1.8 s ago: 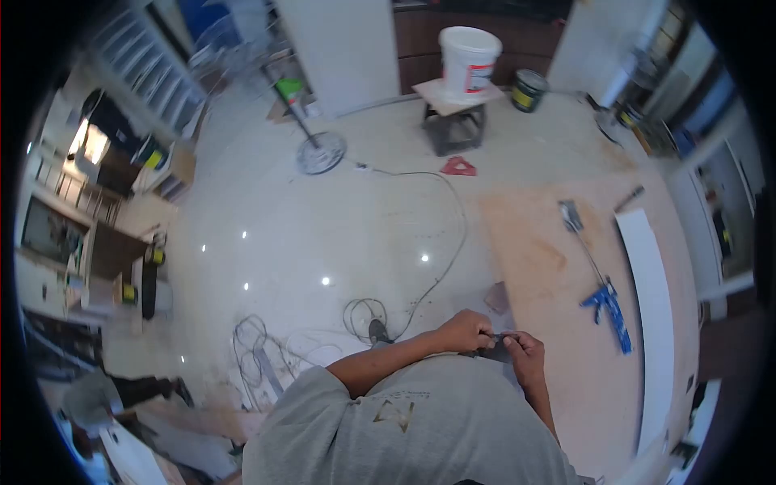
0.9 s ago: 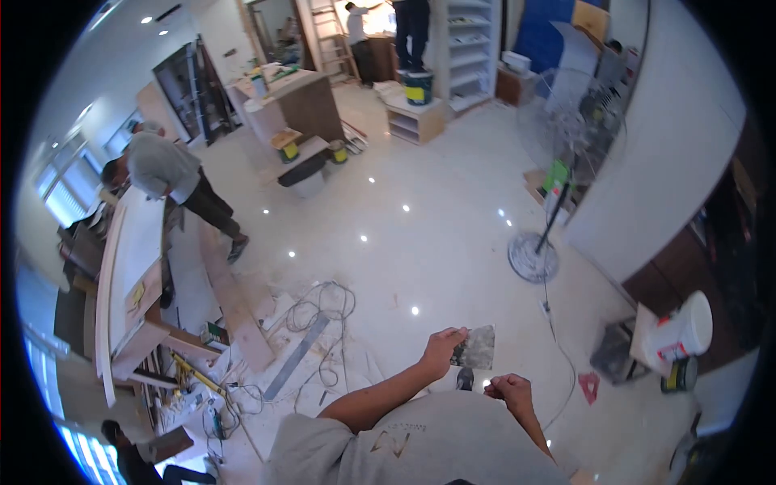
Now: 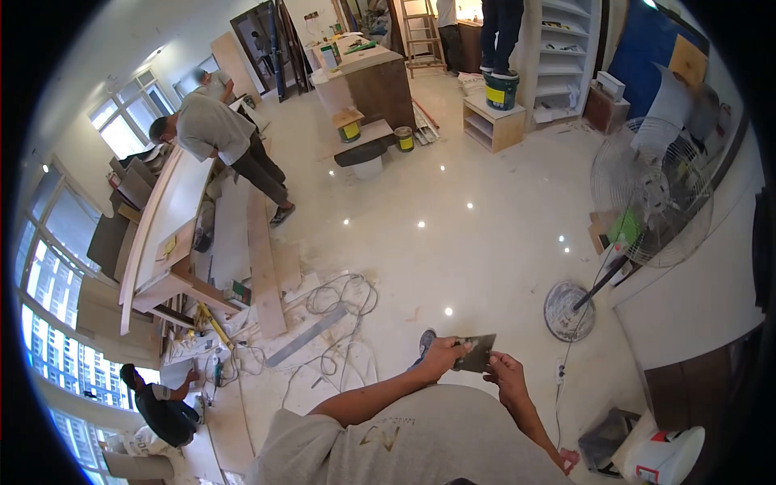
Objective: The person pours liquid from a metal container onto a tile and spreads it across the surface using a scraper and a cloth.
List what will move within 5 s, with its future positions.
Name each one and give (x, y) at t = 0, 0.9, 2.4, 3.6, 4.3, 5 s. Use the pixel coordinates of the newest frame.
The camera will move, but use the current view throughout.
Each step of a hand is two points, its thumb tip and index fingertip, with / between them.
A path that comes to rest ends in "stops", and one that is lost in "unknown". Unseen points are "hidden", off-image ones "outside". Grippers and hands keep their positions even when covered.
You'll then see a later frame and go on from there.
flat metal scraper: (474, 353) (492, 187) (442, 82) (427, 75) (422, 73) (412, 66)
crumpled yellow cloth: hidden hidden (344, 53) (334, 66) (319, 76) (319, 76)
left hand: (469, 346)/(470, 351) (457, 189)/(454, 183) (395, 97)/(395, 101) (336, 68)/(333, 69) (322, 92)/(317, 95) (338, 65)/(324, 66)
right hand: (494, 357)/(486, 357) (496, 183)/(489, 184) (445, 81)/(446, 80) (429, 73)/(428, 73) (424, 72)/(423, 73) (410, 64)/(411, 67)

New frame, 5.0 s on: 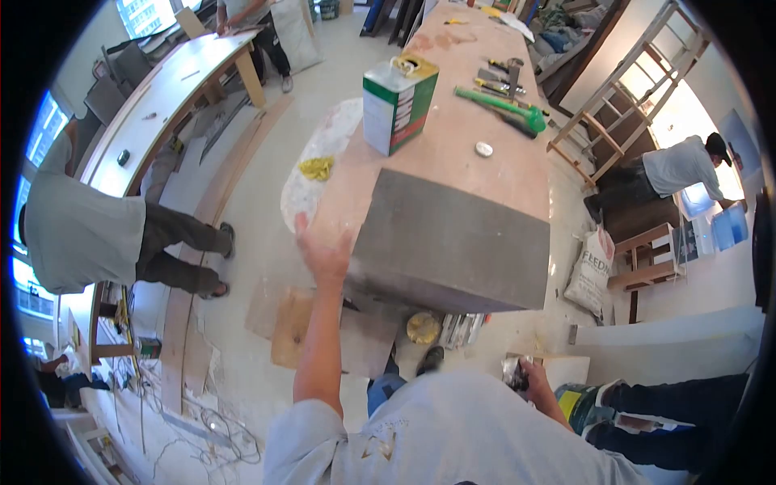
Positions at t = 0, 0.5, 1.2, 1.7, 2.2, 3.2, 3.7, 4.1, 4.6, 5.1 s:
flat metal scraper: (519, 371) (517, 389) (515, 411) (493, 431) (491, 431) (494, 429) (494, 423) (490, 424) (504, 415) (547, 359)
green and white metal can: (399, 105) (404, 94) (441, 125) (502, 231) (520, 239) (520, 245) (517, 245) (507, 246) (515, 217) (480, 211)
left hand: (350, 232)/(299, 216) (415, 122)/(356, 87) (423, 134)/(421, 62) (447, 246)/(490, 172) (465, 252)/(506, 174) (460, 253)/(505, 175) (453, 251)/(501, 181) (443, 251)/(487, 182) (466, 242)/(454, 145) (438, 238)/(424, 152)
right hand: (523, 360)/(519, 364) (518, 458)/(519, 455) (522, 400)/(520, 404) (502, 420)/(501, 426) (502, 420)/(499, 427) (503, 419)/(501, 425) (505, 413)/(503, 419) (501, 415)/(498, 421) (514, 405)/(512, 411) (557, 360)/(558, 347)

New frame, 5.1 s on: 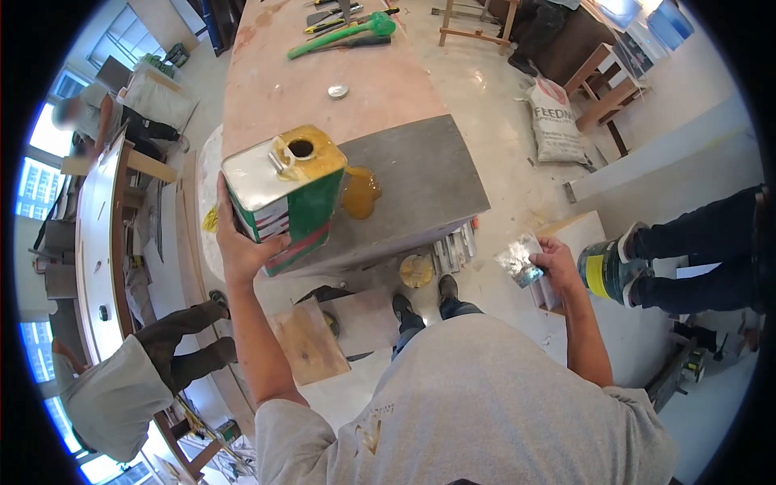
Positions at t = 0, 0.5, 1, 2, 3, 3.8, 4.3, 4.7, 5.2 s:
flat metal scraper: (521, 261) (447, 163) (403, 152) (422, 178) (411, 190) hidden hidden (395, 169) (371, 173)
green and white metal can: (286, 196) (295, 194) (292, 193) (282, 188) (259, 104) stops
dark gray rectangular tile: (388, 187) (388, 187) (388, 187) (388, 187) (388, 187) (388, 187) (367, 187) (379, 191) (388, 196)
left hand: (286, 239)/(227, 175) (277, 240)/(239, 158) (272, 240)/(236, 164) (282, 221)/(226, 160) (274, 138)/(222, 144) (370, 211)/(365, 211) (376, 191)/(372, 192) (395, 173)/(391, 174) (375, 199)/(376, 195)
right hand: (533, 257)/(528, 241) (446, 143)/(434, 132) (402, 127)/(392, 122) (426, 156)/(425, 154) (431, 177)/(430, 175) (448, 195)/(455, 179) (474, 204)/(488, 193) (484, 216)/(501, 219) (489, 214)/(499, 215)

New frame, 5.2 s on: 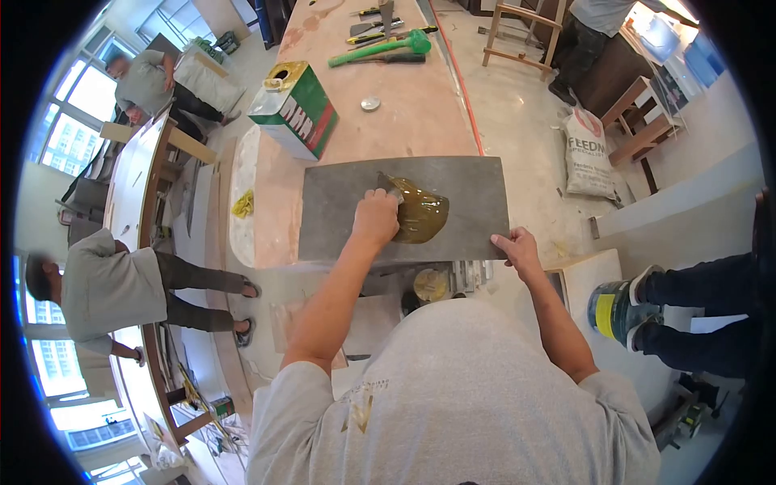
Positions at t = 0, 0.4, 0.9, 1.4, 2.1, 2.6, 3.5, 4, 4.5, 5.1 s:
flat metal scraper: (388, 186) (376, 179) (308, 180) (354, 183) (323, 196) (307, 194) (334, 178) (323, 189) (307, 185) (314, 185)
left hand: (388, 210)/(390, 207) (381, 185)/(372, 185) (306, 182)/(301, 182) (364, 197)/(357, 190) (352, 184)/(345, 184) (333, 176)/(328, 176) (330, 190)/(335, 178) (311, 205)/(316, 192) (305, 179)/(308, 175) (307, 193)/(307, 189)
right hand: (494, 238)/(505, 241) (495, 234)/(506, 224) (493, 238)/(505, 228) stops

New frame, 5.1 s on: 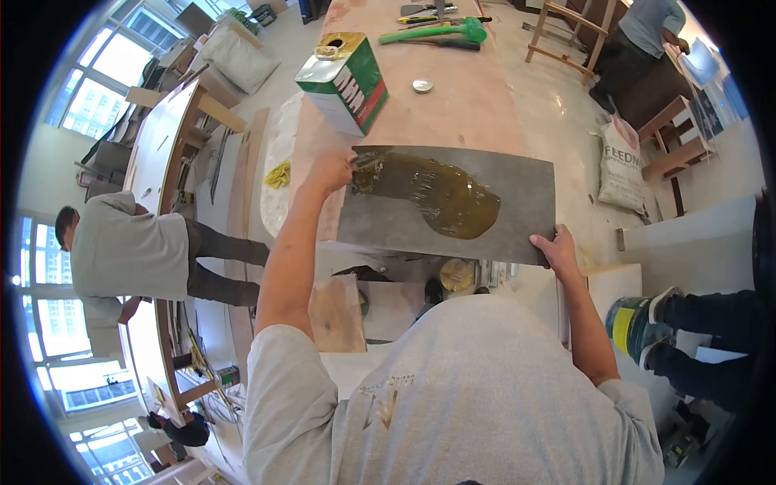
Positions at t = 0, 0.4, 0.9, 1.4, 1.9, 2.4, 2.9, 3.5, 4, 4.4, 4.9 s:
flat metal scraper: (361, 161) (359, 179) (364, 193) (366, 194) (357, 209) (351, 222) (359, 213) (345, 223) (348, 247) (350, 266) (374, 240)
left hand: (353, 169)/(353, 165) (350, 180)/(348, 180) (362, 213)/(358, 212) (344, 189)/(356, 185) (335, 209)/(341, 206) (336, 237)/(336, 235) (373, 228)/(365, 225) (375, 211)/(370, 209) (350, 260)/(351, 246) (341, 275)/(346, 260) (380, 253)/(381, 244)

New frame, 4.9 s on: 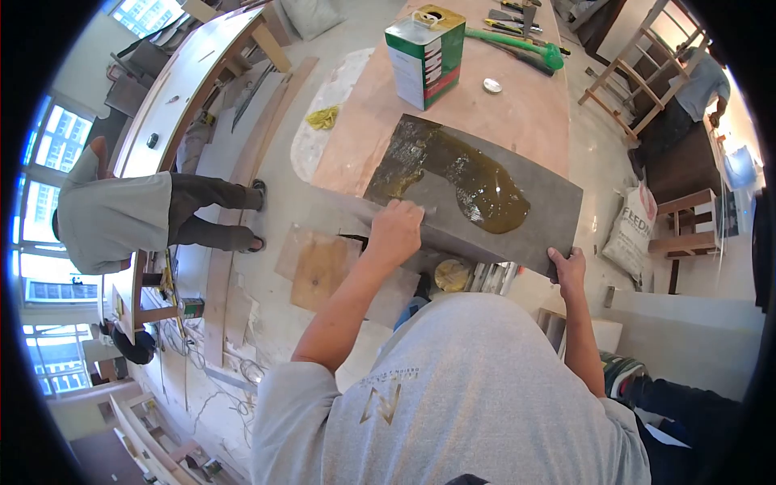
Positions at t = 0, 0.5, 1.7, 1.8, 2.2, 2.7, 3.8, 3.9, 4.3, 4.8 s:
flat metal scraper: (410, 209) (438, 190) (510, 172) (476, 148) (532, 173) (455, 152) (411, 158) (434, 162) (563, 209) (535, 194)
dark gray rectangular tile: (478, 193) (481, 196) (484, 211) (487, 209) (486, 210) (490, 211) (490, 212) (489, 210) (493, 214) (487, 228)
left hand: (412, 223)/(415, 215) (444, 214)/(439, 212) (502, 181)/(495, 180) (471, 155)/(465, 155) (539, 184)/(534, 184) (455, 166)/(454, 163) (416, 168)/(410, 168) (438, 177)/(432, 178) (561, 219)/(556, 215) (536, 207)/(528, 202)
right hand: (550, 248)/(560, 251) (550, 253)/(561, 253) (552, 268)/(564, 266) (551, 269)/(563, 267) (549, 270)/(561, 267) (550, 269)/(564, 267) (551, 273)/(558, 267) (550, 274)/(558, 265) (551, 276)/(556, 269) (541, 289)/(551, 282)

